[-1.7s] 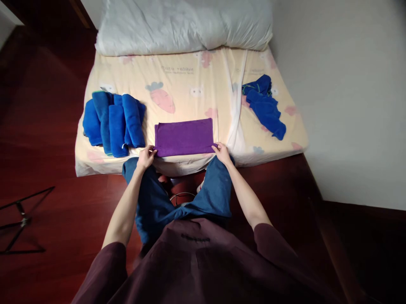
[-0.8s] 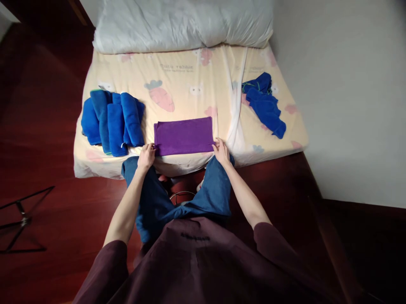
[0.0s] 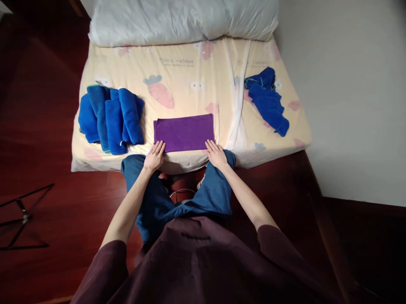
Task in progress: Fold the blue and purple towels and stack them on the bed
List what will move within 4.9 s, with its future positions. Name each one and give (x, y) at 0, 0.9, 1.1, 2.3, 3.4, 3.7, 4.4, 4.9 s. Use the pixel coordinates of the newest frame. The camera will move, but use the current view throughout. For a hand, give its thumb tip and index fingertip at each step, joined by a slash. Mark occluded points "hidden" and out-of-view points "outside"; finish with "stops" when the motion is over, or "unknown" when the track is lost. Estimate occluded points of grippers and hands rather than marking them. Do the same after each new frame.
purple towel: (185, 133) (184, 139) (184, 138) (185, 139) (184, 138) (184, 138) (184, 137) (184, 144)
left hand: (163, 156)/(166, 143) (154, 158)/(164, 149) (152, 157)/(162, 147) (155, 147)/(153, 145) (162, 156)/(166, 145) (166, 155)/(166, 144) (159, 148)/(166, 141) (153, 156)/(161, 148)
right hand: (208, 151)/(204, 142) (211, 153)/(204, 146) (212, 152)/(205, 144) (211, 138)/(211, 139) (207, 149)/(203, 140) (204, 150)/(202, 140) (205, 145)/(199, 137) (211, 148)/(205, 142)

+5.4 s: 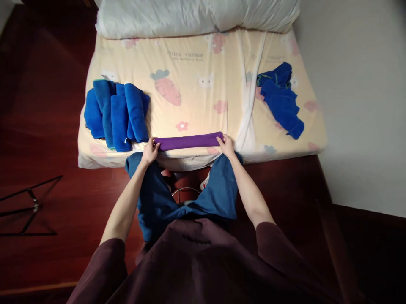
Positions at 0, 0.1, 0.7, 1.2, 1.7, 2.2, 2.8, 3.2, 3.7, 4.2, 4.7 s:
purple towel: (188, 141) (188, 142) (189, 141) (190, 140) (187, 141) (188, 141) (188, 136) (169, 109) (143, 94) (144, 104) (143, 102)
left hand: (160, 142)/(157, 138) (160, 142)/(157, 138) (160, 141)/(157, 133) (179, 146)/(178, 135) (167, 154)/(163, 152) (173, 139)/(171, 143) (169, 129)/(168, 130) (164, 90)/(160, 91) unknown
right hand: (217, 136)/(217, 139) (217, 135)/(217, 138) (219, 136)/(221, 130) (200, 141)/(200, 132) (209, 141)/(210, 128) (207, 145)/(202, 136) (205, 141)/(202, 135) (186, 134)/(186, 126) (135, 121)/(142, 108) (138, 129)/(147, 120) (141, 132)/(152, 115)

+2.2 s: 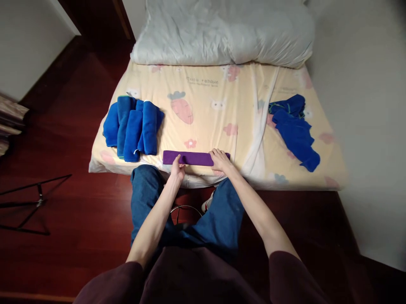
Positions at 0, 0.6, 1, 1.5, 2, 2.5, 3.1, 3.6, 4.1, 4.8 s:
purple towel: (196, 159) (196, 154) (181, 126) (160, 111) (159, 120) (159, 118) (159, 116) (160, 117) (160, 122) (160, 122)
blue towel: (296, 138) (296, 138) (296, 138) (296, 138) (296, 138) (296, 138) (296, 138) (296, 138) (300, 130) (273, 157)
left hand: (181, 155)/(178, 158) (179, 145)/(178, 145) (179, 112)/(176, 112) unknown
right hand: (214, 165)/(210, 155) (213, 161)/(211, 154) (195, 151)/(195, 144) (148, 135)/(157, 124) (150, 141)/(160, 134) (152, 144)/(165, 130) (155, 156)/(160, 144) (253, 151)/(254, 145) (302, 158)/(304, 155) (219, 184)/(226, 180)

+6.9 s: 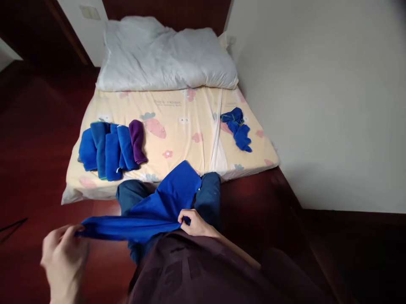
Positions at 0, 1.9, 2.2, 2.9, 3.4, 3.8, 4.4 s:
blue towel: (162, 205) (110, 240) (118, 240) (164, 214) (199, 141) (202, 157) (203, 169)
right hand: (183, 224)/(181, 225) (188, 219)/(189, 219) (200, 215)/(202, 213) (244, 177)/(242, 176) (266, 125)/(268, 127) (274, 152)/(275, 152) (264, 136)/(265, 136)

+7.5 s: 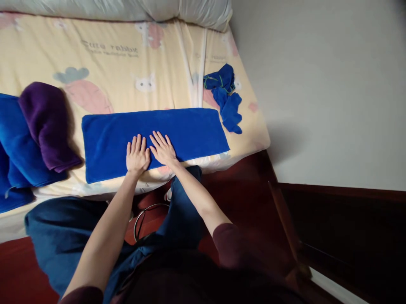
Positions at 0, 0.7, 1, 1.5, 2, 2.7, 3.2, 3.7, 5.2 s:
left hand: (149, 148)/(144, 135) (117, 157)/(101, 144) (117, 157)/(100, 144) (146, 142)/(138, 127) (149, 129)/(144, 117) (115, 122)/(101, 110) (107, 122)/(96, 111) (113, 152)/(98, 138) (138, 222)/(140, 217)
right hand: (151, 146)/(148, 133) (201, 134)/(203, 124) (212, 132)/(217, 124) (178, 128)/(179, 116) (155, 127)/(151, 114) (204, 115)/(205, 106) (214, 113)/(217, 106) (216, 125)/(218, 115) (169, 172)/(170, 161)

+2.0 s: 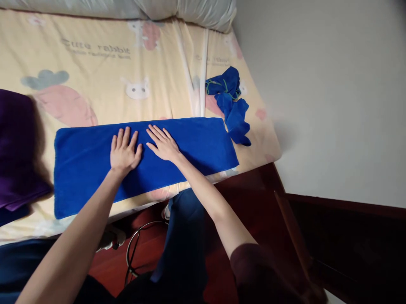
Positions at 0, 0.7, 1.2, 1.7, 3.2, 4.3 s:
blue towel: (150, 161) (150, 161) (150, 161) (150, 161) (150, 161) (163, 156)
left hand: (142, 145)/(136, 131) (99, 138)/(82, 124) (88, 140)/(77, 125) (93, 178)/(76, 160) (127, 262)/(131, 251) (153, 126)/(157, 124)
right hand: (149, 143)/(145, 127) (208, 126)/(209, 116) (219, 123)/(222, 115) (222, 138)/(223, 126) (166, 198)/(167, 184) (170, 184)/(167, 183)

